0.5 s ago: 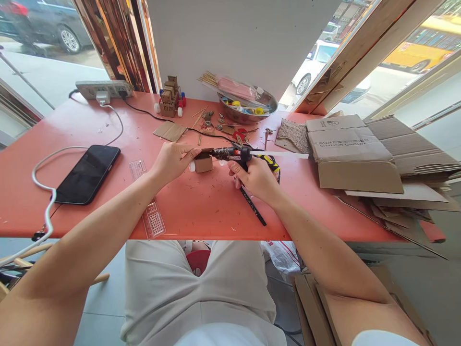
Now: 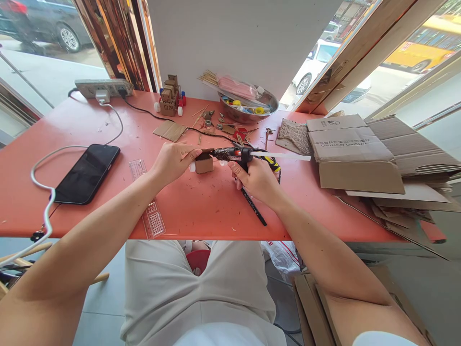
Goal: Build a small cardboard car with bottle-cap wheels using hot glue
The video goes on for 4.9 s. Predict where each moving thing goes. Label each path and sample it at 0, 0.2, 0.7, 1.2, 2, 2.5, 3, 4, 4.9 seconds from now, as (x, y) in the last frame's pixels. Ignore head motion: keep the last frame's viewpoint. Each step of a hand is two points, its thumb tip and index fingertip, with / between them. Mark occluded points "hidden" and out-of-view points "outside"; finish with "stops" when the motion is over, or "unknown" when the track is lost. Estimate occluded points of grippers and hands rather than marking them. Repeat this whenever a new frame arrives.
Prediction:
black hot glue gun: (236, 155) (237, 155) (240, 156) (244, 159) (246, 163) (245, 166) (238, 166) (228, 167) (220, 172)
left hand: (199, 149)/(199, 157) (200, 150)/(200, 157) (199, 149)/(200, 154) (202, 150)/(206, 154) (204, 152)/(206, 152) (200, 155)/(204, 154) (202, 156)/(206, 158) (204, 156)/(199, 165) (202, 154)/(182, 165)
right hand: (216, 160)/(233, 175) (218, 161)/(232, 175) (220, 163)/(236, 181) (225, 163)/(245, 185) (232, 173)/(247, 190) (227, 175)/(243, 191) (221, 174)/(231, 186) (214, 174)/(218, 184) (212, 179)/(219, 181)

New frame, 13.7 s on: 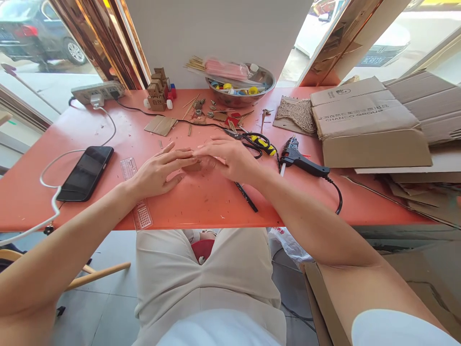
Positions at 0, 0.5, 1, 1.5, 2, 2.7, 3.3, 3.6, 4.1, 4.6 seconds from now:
black pen: (245, 196) (245, 196) (245, 196) (245, 196) (245, 196) (256, 170) (230, 153) stops
left hand: (179, 171)/(198, 162) (177, 170)/(196, 162) (176, 170)/(196, 161) (176, 170)/(197, 165) (177, 172)/(200, 166) (183, 172)/(204, 168) (183, 174)/(205, 169) (182, 174)/(203, 169) (179, 174)/(197, 171) (179, 175)/(192, 177)
right hand: (199, 158)/(187, 158) (329, 52)/(312, 76) (256, 99)/(266, 94) (264, 92)/(260, 124) (235, 129)/(237, 138) (252, 160)/(244, 157) unknown

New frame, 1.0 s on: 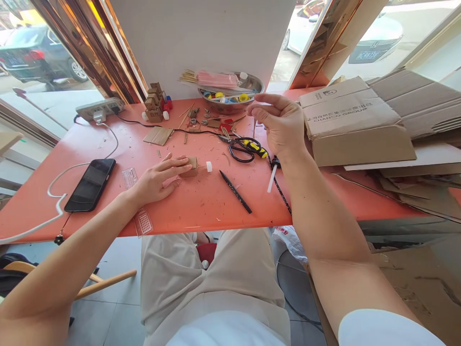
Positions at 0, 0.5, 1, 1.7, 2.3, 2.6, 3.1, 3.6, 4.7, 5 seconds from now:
black pen: (236, 191) (236, 191) (236, 191) (251, 178) (221, 161) stops
left hand: (174, 178)/(192, 168) (174, 177)/(194, 171) (176, 179)/(197, 172) (181, 179)/(201, 174) (181, 181)/(202, 174) (180, 181)/(200, 175) (177, 181)/(194, 178) (177, 182)/(190, 183) stops
right hand: (244, 107)/(253, 102) (247, 103)/(249, 131) (227, 136)/(229, 144) (246, 163)/(239, 161) unknown

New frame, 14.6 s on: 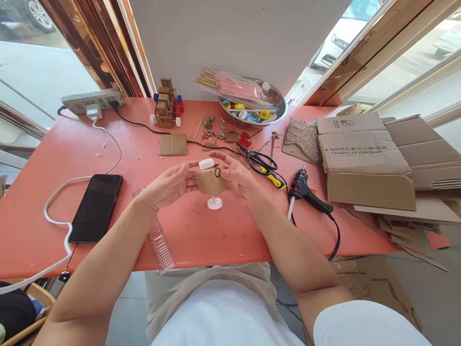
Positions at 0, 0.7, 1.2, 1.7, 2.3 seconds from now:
small cardboard car body with two white bottle-cap wheels: (210, 180) (200, 163) (192, 161) (192, 162) (193, 167)
left hand: (194, 165)/(210, 169) (197, 157)/(204, 170) (194, 158)/(193, 161) (202, 169)/(189, 157) (189, 176)/(187, 168)
right hand: (212, 171)/(205, 155) (206, 165)/(209, 159) (205, 163)/(211, 173) (203, 173)/(206, 163) (208, 173)/(201, 166)

